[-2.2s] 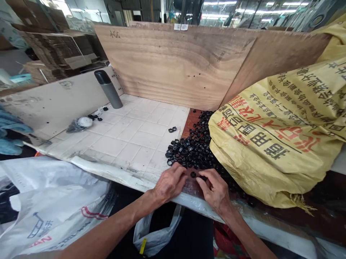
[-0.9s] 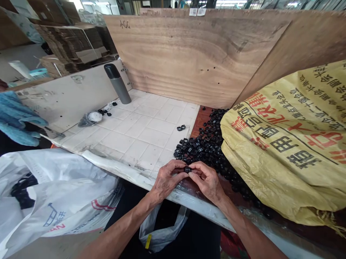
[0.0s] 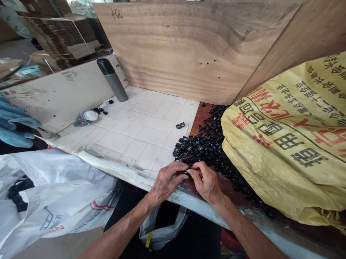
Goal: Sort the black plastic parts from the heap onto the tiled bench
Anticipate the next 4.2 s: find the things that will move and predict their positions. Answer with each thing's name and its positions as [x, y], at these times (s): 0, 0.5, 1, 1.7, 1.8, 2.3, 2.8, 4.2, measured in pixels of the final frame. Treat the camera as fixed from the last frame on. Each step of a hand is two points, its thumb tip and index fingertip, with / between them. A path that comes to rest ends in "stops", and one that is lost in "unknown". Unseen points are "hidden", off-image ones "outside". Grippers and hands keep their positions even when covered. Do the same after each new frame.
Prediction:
black plastic ring part: [187, 172] [187, 170] [185, 169] [187, 170] [186, 171] [176, 184] [142, 167] [142, 167]
left hand: [187, 177]/[188, 170] [186, 175]/[187, 168] [185, 174]/[186, 167] [186, 175]/[188, 168] [186, 174]/[188, 168] [172, 191]/[176, 183] [173, 167]/[175, 160] [178, 170]/[176, 163]
right hand: [192, 171]/[191, 173] [191, 173]/[188, 170] [189, 177]/[190, 178] [192, 174]/[189, 172] [192, 176]/[188, 172] [179, 184]/[179, 189] [212, 179]/[212, 174] [181, 167]/[179, 163]

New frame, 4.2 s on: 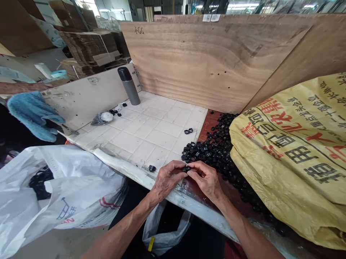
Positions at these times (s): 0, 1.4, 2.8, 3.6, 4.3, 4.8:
black plastic ring part: [186, 169] [185, 169] [190, 175] [139, 154] stops
black plastic ring part: hidden hidden hidden [205, 175] [192, 173] [192, 172]
left hand: [186, 174]/[185, 167] [185, 173]/[185, 166] [185, 181]/[192, 175] [199, 178]/[202, 178] [192, 178]/[191, 169] [194, 177]/[191, 169]
right hand: [189, 171]/[188, 167] [189, 176]/[191, 181] [191, 169]/[192, 176] [213, 180]/[211, 178] [197, 177]/[195, 172] [197, 175]/[194, 169]

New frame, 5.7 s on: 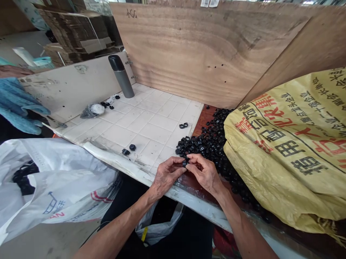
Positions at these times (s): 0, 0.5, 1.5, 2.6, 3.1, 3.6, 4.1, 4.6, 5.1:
black plastic ring part: [185, 163] [185, 165] [184, 163] [155, 156] [153, 146] stops
left hand: [186, 169]/[184, 162] [186, 170]/[185, 162] [185, 167]/[183, 161] [159, 159]/[159, 153] [182, 164]/[188, 157] [182, 167]/[181, 159] [183, 167]/[183, 160] [183, 168]/[183, 160] [181, 166]/[181, 156]
right hand: [188, 165]/[187, 158] [190, 164]/[192, 174] [188, 165]/[190, 170] [202, 156]/[204, 161] [195, 166]/[197, 167] [189, 168]/[187, 161] [190, 166]/[188, 162] [188, 166]/[184, 160] [189, 164]/[187, 161]

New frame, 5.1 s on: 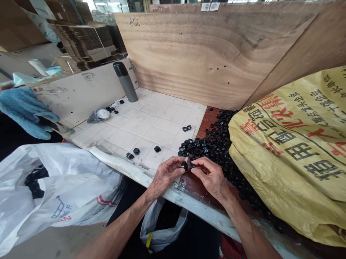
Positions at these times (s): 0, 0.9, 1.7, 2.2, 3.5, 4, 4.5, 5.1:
black plastic ring part: [184, 165] [187, 167] [182, 175] [188, 174] [175, 169] [171, 172] [169, 174] [136, 141]
left hand: [185, 170]/[185, 160] [189, 173]/[188, 167] [186, 177]/[185, 168] [187, 175]/[186, 168] [186, 174]/[186, 167] unknown

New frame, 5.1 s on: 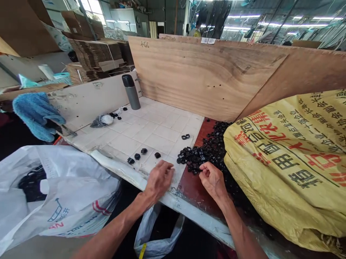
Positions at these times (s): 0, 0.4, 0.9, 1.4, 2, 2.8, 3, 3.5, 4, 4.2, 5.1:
black plastic ring part: hidden [194, 173] [200, 169] [203, 166] [192, 171] [187, 171] [187, 171] [186, 172] [187, 174] [190, 177] [184, 170]
left hand: [171, 168]/[173, 165] [185, 171]/[188, 168] [191, 178]/[194, 174] [183, 168]/[186, 162] [180, 168]/[182, 168] [187, 175]/[187, 169] [187, 175]/[186, 169] [188, 176]/[186, 170] [188, 176]/[189, 172] [190, 180]/[191, 175] [186, 173]/[185, 168]
right hand: [203, 172]/[200, 170] [196, 175]/[194, 173] [198, 171]/[198, 168] [201, 168]/[202, 164] [192, 173]/[190, 170] [190, 174]/[189, 170] [190, 172]/[188, 171] [189, 174]/[188, 174] [189, 172]/[189, 179] [191, 170]/[188, 176] [189, 174]/[193, 182]

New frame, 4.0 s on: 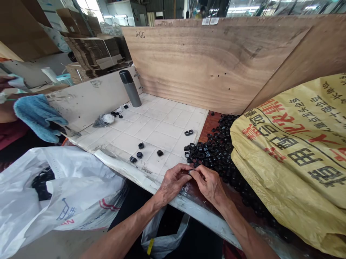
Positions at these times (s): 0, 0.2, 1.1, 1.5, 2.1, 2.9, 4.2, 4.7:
black plastic ring part: [191, 173] [194, 176] [187, 169] [188, 170] [190, 171] [193, 175] [159, 157] [159, 157]
black plastic ring part: hidden hidden hidden hidden hidden hidden [181, 166] [187, 171]
left hand: [192, 176]/[193, 171] [194, 180]/[195, 174] [190, 172]/[188, 166] [190, 174]/[189, 168] [190, 175]/[191, 169] [188, 182]/[199, 177] [181, 169]/[187, 163] [187, 176]/[187, 169]
right hand: [193, 171]/[193, 177] [195, 168]/[193, 174] [192, 173]/[197, 182] [194, 170]/[196, 179] [192, 171]/[195, 178] [192, 172]/[194, 181] [192, 171]/[188, 169] [188, 174]/[190, 172]

